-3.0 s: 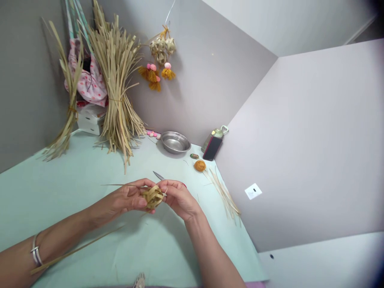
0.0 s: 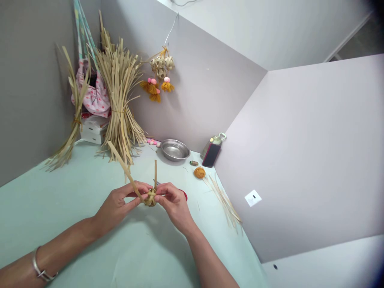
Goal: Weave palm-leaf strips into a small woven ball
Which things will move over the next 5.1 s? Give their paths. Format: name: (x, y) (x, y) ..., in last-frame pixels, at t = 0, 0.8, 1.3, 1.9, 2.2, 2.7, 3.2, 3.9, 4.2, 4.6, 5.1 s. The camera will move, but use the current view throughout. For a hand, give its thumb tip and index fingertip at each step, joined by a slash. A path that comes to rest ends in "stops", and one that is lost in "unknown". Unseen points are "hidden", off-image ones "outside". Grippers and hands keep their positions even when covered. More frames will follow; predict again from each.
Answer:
small woven palm-leaf ball with loose strip ends: (150, 198) (151, 200) (154, 195) (150, 191) (146, 186) (149, 189) (151, 192) (150, 197) (149, 202) (149, 206) (148, 208)
left hand: (149, 195)/(152, 194) (149, 195)/(151, 193) (149, 192)/(155, 184) (145, 184)/(149, 187) (141, 181)/(145, 183) (144, 187)/(146, 185) (147, 190)/(157, 187) (149, 195)/(158, 191) (151, 202)/(159, 200) (151, 207)/(159, 203) (150, 214)/(158, 206)
right hand: (155, 196)/(155, 196) (155, 196)/(153, 194) (159, 191)/(157, 188) (164, 185)/(160, 188) (161, 188)/(154, 194) (149, 199)/(153, 198) (152, 197)/(153, 198) (157, 195)/(156, 198) (157, 202)/(156, 206) (156, 207)/(155, 209) (156, 209)/(154, 213)

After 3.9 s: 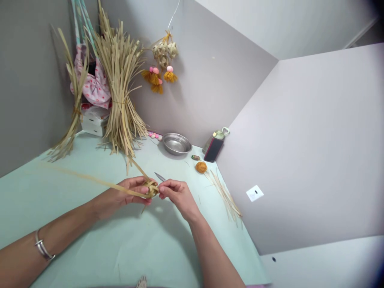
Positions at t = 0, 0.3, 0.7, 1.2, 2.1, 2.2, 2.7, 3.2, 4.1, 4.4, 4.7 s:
small woven palm-leaf ball with loose strip ends: (152, 189) (151, 194) (150, 198) (150, 200) (153, 185) (153, 184) (152, 186) (152, 186) (153, 185) (153, 189) (153, 189)
left hand: (151, 187)/(160, 183) (153, 195)/(160, 192) (152, 199)/(161, 195) (152, 205)/(160, 199) (150, 183)/(153, 180) (150, 182)/(154, 180) (151, 186)/(154, 176) (150, 187)/(154, 176) (151, 188)/(155, 177) (152, 191)/(156, 181) (152, 193)/(156, 181)
right hand: (159, 188)/(158, 190) (159, 194)/(158, 198) (158, 199)/(157, 201) (158, 201)/(155, 205) (156, 190)/(157, 188) (156, 189)/(157, 187) (159, 187)/(163, 185) (159, 187)/(161, 187) (160, 187)/(162, 186) (160, 191)/(159, 186) (159, 191)/(157, 188)

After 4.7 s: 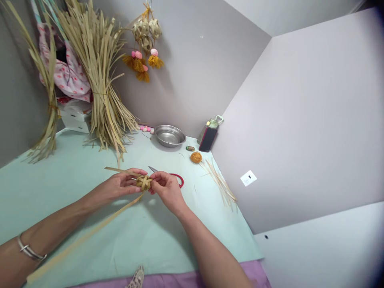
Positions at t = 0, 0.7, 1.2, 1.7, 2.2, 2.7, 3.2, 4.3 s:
small woven palm-leaf ball with loose strip ends: (144, 182) (141, 180) (145, 181) (142, 185) (140, 186) (139, 185) (140, 175) (138, 177)
left hand: (143, 187)/(147, 175) (140, 183)/(146, 172) (143, 185)/(145, 173) (147, 192)/(150, 179) (144, 193)/(150, 181) (144, 192)/(149, 181) (141, 178)/(145, 171) (141, 183)/(145, 174)
right hand: (151, 183)/(149, 181) (151, 180)/(148, 180) (153, 180)/(150, 181) (150, 186)/(150, 186) (150, 188)/(150, 187) (153, 187)/(150, 187) (148, 179)/(148, 184) (139, 199)/(144, 205)

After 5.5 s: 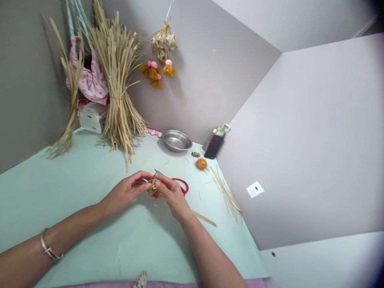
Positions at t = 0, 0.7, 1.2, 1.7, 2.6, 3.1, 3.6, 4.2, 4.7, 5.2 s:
small woven palm-leaf ball with loose strip ends: (153, 186) (157, 184) (159, 183) (157, 185) (159, 186) (156, 186) (159, 185) (159, 180) (156, 182) (154, 185)
left hand: (152, 183)/(155, 179) (150, 180)/(148, 185) (147, 175)/(142, 191) (150, 184)/(143, 193) (148, 188)/(139, 194) (150, 184)/(146, 193) (148, 183)/(143, 191) (149, 180)/(144, 189) (148, 176)/(151, 182) (150, 182)/(156, 177)
right hand: (155, 182)/(151, 178) (160, 178)/(154, 177) (164, 176)/(155, 179) (162, 177)/(154, 177) (164, 178)/(156, 179) (161, 179)/(153, 179) (163, 179)/(155, 178) (166, 176)/(159, 177) (162, 178)/(157, 177) (161, 179)/(157, 176)

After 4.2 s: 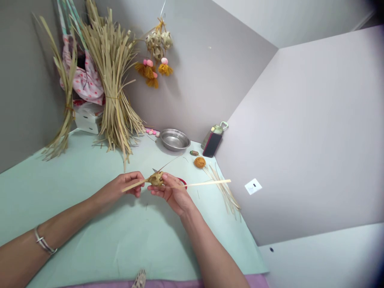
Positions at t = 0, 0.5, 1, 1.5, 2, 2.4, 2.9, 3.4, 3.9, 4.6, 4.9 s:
small woven palm-leaf ball with loose strip ends: (157, 179) (154, 181) (152, 184) (153, 180) (150, 180) (150, 180) (151, 182) (150, 176) (147, 177) (148, 180) (150, 183)
left hand: (147, 179)/(141, 188) (145, 175)/(148, 181) (147, 181)/(153, 176) (144, 178)/(143, 170) (147, 186)/(150, 173) (148, 185)/(153, 172) (148, 185)/(153, 174) (147, 180)/(150, 170) (145, 176)/(152, 167) (147, 179)/(156, 170) (149, 182)/(158, 174)
right hand: (163, 175)/(157, 176) (159, 177)/(154, 176) (158, 178)/(155, 175) (160, 176)/(160, 177) (158, 177)/(158, 180) (159, 178)/(155, 176) (158, 179)/(157, 177) (153, 181)/(158, 179) (153, 183)/(153, 178) (154, 182)/(152, 183) (156, 182)/(155, 185)

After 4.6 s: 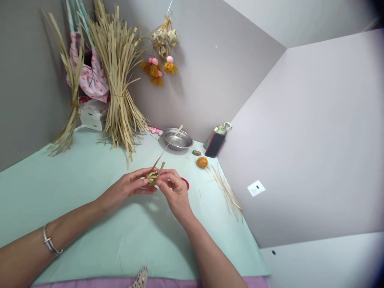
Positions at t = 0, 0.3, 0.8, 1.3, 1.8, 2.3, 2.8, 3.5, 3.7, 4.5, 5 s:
left hand: (151, 178)/(159, 168) (153, 180)/(162, 173) (154, 185)/(158, 173) (150, 177)/(156, 167) (148, 173)/(155, 167) (150, 178)/(153, 171) (148, 177)/(154, 173) (146, 172)/(151, 170) (147, 174)/(152, 171) (149, 177)/(153, 173) (149, 176)/(154, 174)
right hand: (157, 181)/(156, 182) (159, 180)/(158, 183) (159, 178)/(156, 183) (160, 179)/(155, 182) (156, 186)/(158, 191) (155, 183)/(155, 189) (153, 182)/(156, 193) (155, 184)/(155, 189) (155, 185)/(155, 192) (154, 184)/(152, 188) (154, 185)/(152, 189)

